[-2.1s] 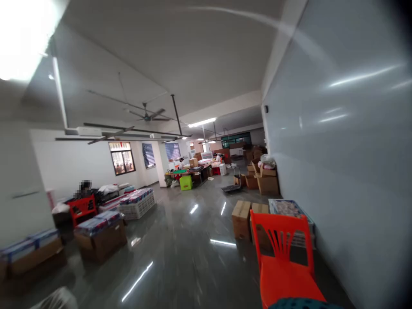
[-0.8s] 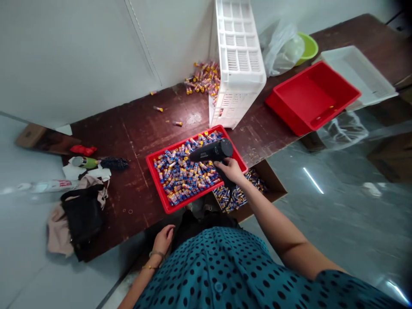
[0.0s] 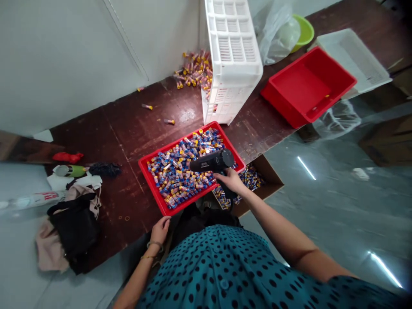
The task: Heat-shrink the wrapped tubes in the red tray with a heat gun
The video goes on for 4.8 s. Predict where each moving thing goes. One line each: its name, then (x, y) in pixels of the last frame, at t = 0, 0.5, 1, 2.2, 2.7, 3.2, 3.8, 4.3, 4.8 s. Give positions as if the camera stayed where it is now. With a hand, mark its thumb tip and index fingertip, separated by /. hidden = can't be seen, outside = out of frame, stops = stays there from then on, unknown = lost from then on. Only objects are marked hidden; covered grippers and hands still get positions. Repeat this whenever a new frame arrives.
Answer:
black heat gun: (216, 162) (198, 155) (191, 145) (251, 159) (247, 166) (241, 176) (247, 171) (266, 169) (268, 173)
left hand: (168, 220)/(171, 218) (160, 214)/(162, 214) (157, 207)/(159, 207) (162, 189)/(163, 185) unknown
right hand: (214, 172)/(214, 170) (194, 166)/(196, 163) (186, 156)/(189, 155) (241, 171)/(241, 170) (242, 178)/(240, 175) (240, 185)/(238, 183) (242, 182)/(243, 178) (258, 178)/(258, 180) (260, 182)/(259, 186)

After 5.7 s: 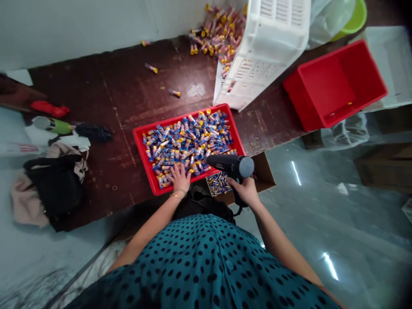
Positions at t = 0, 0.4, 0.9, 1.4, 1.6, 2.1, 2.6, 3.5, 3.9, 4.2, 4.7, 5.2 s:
black heat gun: (234, 167) (217, 162) (184, 159) (217, 151) (212, 149) (217, 148) (260, 144) (269, 149) (263, 141) (256, 129) (239, 150) (175, 118)
left hand: (189, 174)/(181, 165) (170, 184)/(170, 179) (149, 191)/(150, 186) (166, 171)/(160, 165) (166, 166)/(161, 157) (173, 169)/(174, 160) (197, 139)/(200, 132) (208, 144)/(211, 137) (176, 152)/(176, 144) (153, 159)/(150, 149) (146, 190)/(143, 182) (145, 191)/(143, 183)
right hand: (228, 178)/(229, 177) (214, 174)/(216, 175) (182, 172)/(184, 171) (208, 163)/(211, 164) (206, 161)/(209, 159) (213, 157)/(213, 154) (249, 152)/(247, 154) (257, 154)/(255, 154) (251, 146)/(251, 145) (245, 139)/(245, 138) (230, 161)/(232, 163) (171, 135)/(174, 135)

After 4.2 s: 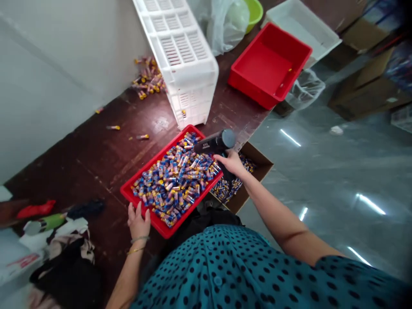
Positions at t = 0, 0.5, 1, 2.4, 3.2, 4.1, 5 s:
black heat gun: (218, 143) (214, 168) (147, 172) (236, 147) (216, 132) (220, 186) (185, 182)
left hand: (149, 210)/(142, 202) (157, 241)/(151, 234) (156, 242)/(152, 235) (184, 174)/(186, 169) (161, 233)/(159, 227) (170, 256)/(167, 253) (160, 268)/(161, 262)
right hand: (214, 156)/(215, 154) (211, 182)/(216, 180) (149, 188)/(154, 185) (232, 157)/(231, 157) (211, 144)/(212, 143) (221, 203)/(224, 201) (183, 198)/(187, 193)

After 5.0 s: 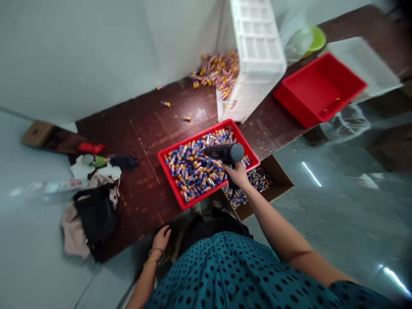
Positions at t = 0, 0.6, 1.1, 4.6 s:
black heat gun: (227, 154) (193, 146) (244, 167) (159, 175)
left hand: (169, 230)/(170, 227) (166, 218)/(167, 215) (166, 220)/(168, 220) (166, 207)/(167, 201)
right hand: (223, 165)/(224, 165) (191, 159)/(193, 158) (239, 173)/(240, 171) (165, 219)/(164, 194)

